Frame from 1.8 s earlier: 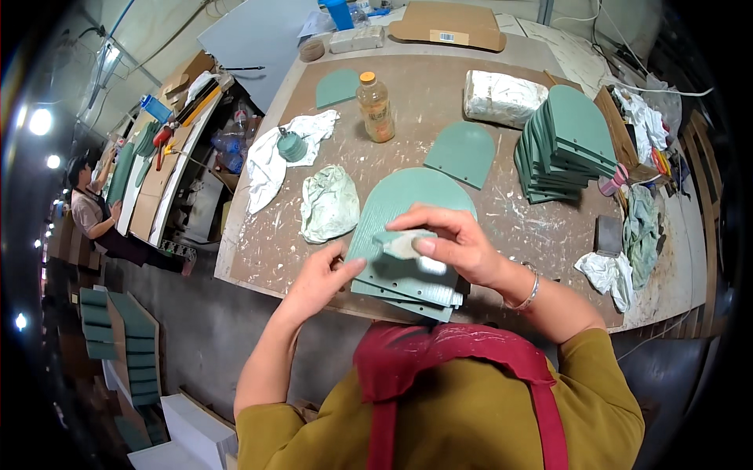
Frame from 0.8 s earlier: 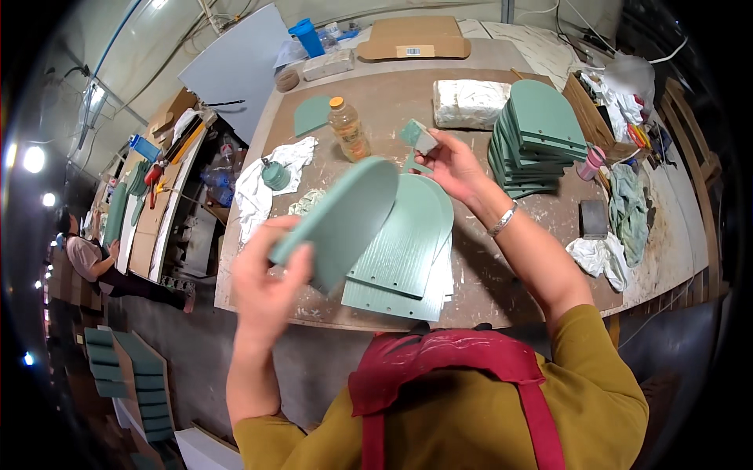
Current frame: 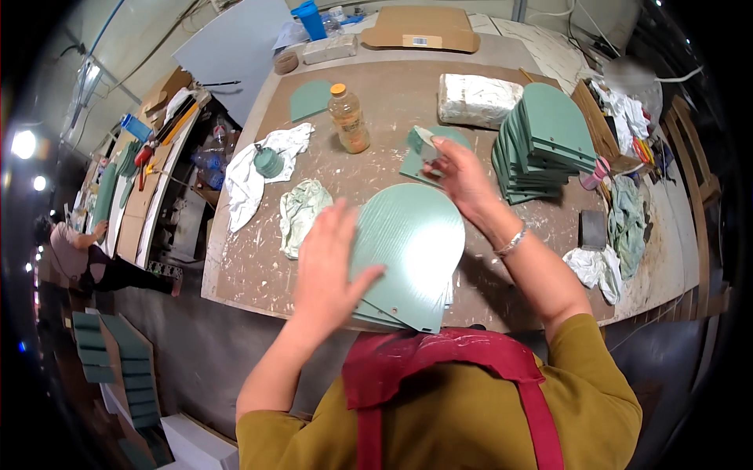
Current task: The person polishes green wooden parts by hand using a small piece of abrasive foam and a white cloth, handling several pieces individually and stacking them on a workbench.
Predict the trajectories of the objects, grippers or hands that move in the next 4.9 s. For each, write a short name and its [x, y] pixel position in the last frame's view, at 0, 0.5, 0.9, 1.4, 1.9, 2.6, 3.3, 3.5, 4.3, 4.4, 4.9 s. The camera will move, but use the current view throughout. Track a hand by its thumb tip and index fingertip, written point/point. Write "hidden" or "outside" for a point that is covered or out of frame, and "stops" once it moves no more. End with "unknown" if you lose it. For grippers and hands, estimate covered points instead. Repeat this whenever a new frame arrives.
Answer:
small abrasive foam pad: [424, 143] [328, 267] [338, 251] [365, 205] [407, 183] [435, 211] [464, 241] [524, 271] [479, 251] [474, 255] [447, 361]
left hand: [380, 266]/[348, 208] [437, 325]/[437, 264] [441, 325]/[441, 265] [419, 321]/[433, 275] [418, 321]/[431, 277] [405, 298]/[430, 260] [384, 277]/[406, 239] [398, 290]/[422, 249] [387, 286]/[415, 246] [387, 286]/[415, 246] [407, 253]/[432, 225]
right hand: [436, 141]/[422, 143] [333, 267]/[325, 252] [347, 252]/[343, 237] [379, 214]/[376, 196] [402, 190]/[410, 179] [440, 197]/[455, 189] [456, 242]/[478, 236] [520, 283]/[534, 262] [478, 271]/[490, 245] [472, 272]/[484, 249] [439, 376]/[459, 357]

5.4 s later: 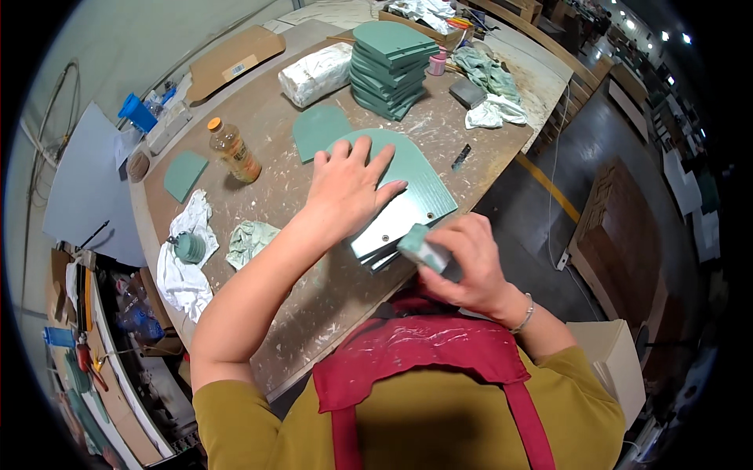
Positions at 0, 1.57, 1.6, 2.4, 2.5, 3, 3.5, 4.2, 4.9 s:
small abrasive foam pad: [422, 248] [410, 242] [429, 232] [400, 152] [395, 162] [376, 180] [370, 196] [342, 223] [350, 215]
large green arched wooden panel: [391, 194] [377, 189] [377, 189] [377, 189] [377, 189] [377, 189] [399, 156] [408, 166] [411, 148]
crumpled green-stained white cloth: [249, 243] [249, 243] [249, 243] [315, 224] [331, 230] [300, 176] [315, 156] [415, 121] [346, 111]
left hand: [397, 186]/[388, 149] [380, 181]/[383, 150] [377, 182]/[380, 150] [357, 231]/[353, 208] [366, 232]/[365, 210] [309, 150]/[302, 136] [322, 133]/[319, 121] [439, 143]/[434, 132] [366, 96]/[360, 90]
right hand: [423, 267]/[431, 238] [411, 261]/[424, 244] [426, 251]/[439, 236] [419, 148]/[400, 145] [411, 157]/[397, 151] [385, 182]/[378, 174] [372, 201]/[369, 189] [343, 236]/[344, 214] [357, 228]/[353, 212]

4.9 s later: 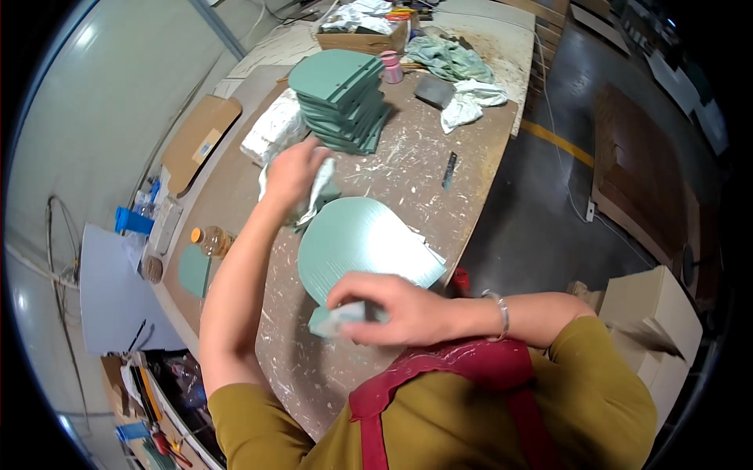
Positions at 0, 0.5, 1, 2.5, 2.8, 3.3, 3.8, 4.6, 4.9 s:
small abrasive foam pad: [335, 320] [264, 220] [275, 242] [292, 201] [290, 211] [295, 224] [295, 217] [341, 190] [344, 187]
large green arched wooden panel: [365, 253] [355, 268] [363, 270] [349, 284] [341, 287] [346, 278] [357, 282] [373, 276] [384, 274]
crumpled green-stained white cloth: [306, 190] [388, 278] [431, 309] [320, 372] [352, 306] [366, 325] [325, 371] [316, 281] [322, 263]
left hand: [326, 154]/[319, 148] [421, 271]/[382, 226] [459, 298]/[461, 284] [300, 352]/[298, 352] [386, 280]/[354, 258] [417, 316]/[393, 287] [344, 361]/[318, 346] [356, 269]/[336, 238] [379, 270]/[363, 235]
right hand: [344, 333]/[339, 312] [263, 204]/[269, 220] [269, 230]/[270, 241] [298, 180]/[294, 196] [297, 188]/[289, 197] [296, 213]/[285, 213] [296, 202]/[287, 205] [357, 168]/[336, 180] [361, 171]/[339, 172]

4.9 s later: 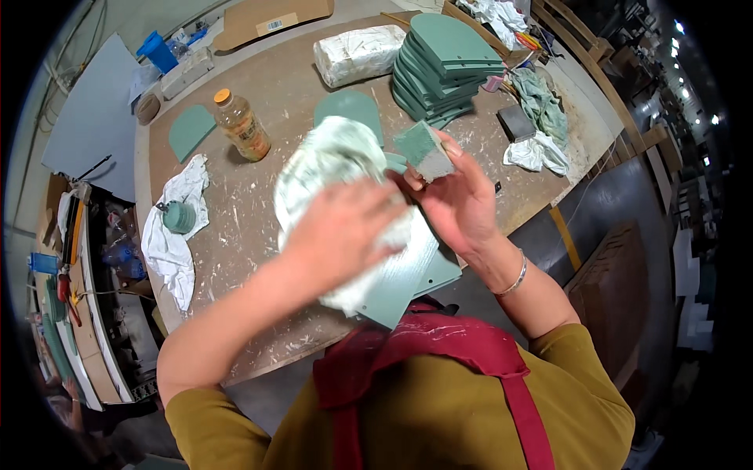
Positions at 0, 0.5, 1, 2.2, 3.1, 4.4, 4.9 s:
small abrasive foam pad: [422, 150] [490, 169] [483, 175] [483, 206] [346, 173] [329, 266] [328, 302]
large green arched wooden panel: [382, 249] [370, 236] [370, 242] [387, 237] [381, 226] [375, 228] [375, 228]
crumpled green-stained white cloth: [338, 206] [265, 229] [271, 239] stops
left hand: [395, 248]/[401, 205] [278, 205]/[267, 181] [360, 312]/[392, 293] [332, 160]/[320, 133] [435, 279]/[447, 238] [460, 265]/[443, 219] [459, 265]/[441, 215]
right hand: [453, 149]/[424, 132] [519, 172]/[488, 160] [511, 178]/[480, 170] [505, 211]/[490, 196] [359, 184]/[332, 161] [348, 263]/[320, 254] [339, 293]/[316, 299]

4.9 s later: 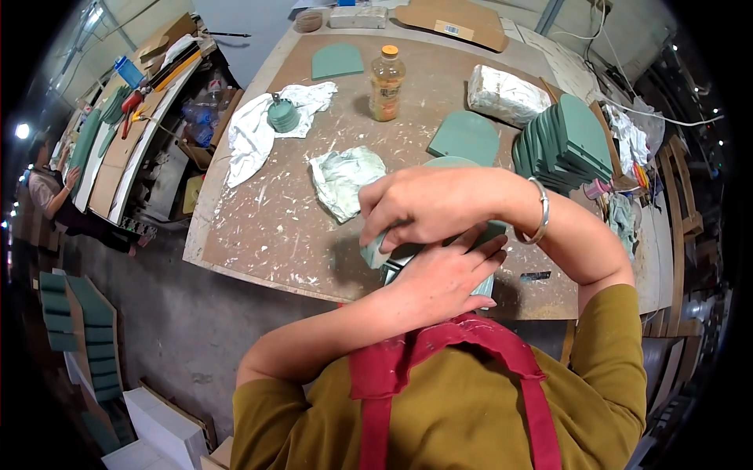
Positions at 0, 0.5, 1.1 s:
small abrasive foam pad: [375, 250] [424, 152] [414, 162]
left hand: [489, 303]/[503, 253] [485, 301]/[499, 253] [476, 276]/[495, 234]
right hand: [391, 248]/[368, 241] [435, 152]/[419, 146] [427, 160]/[415, 150]

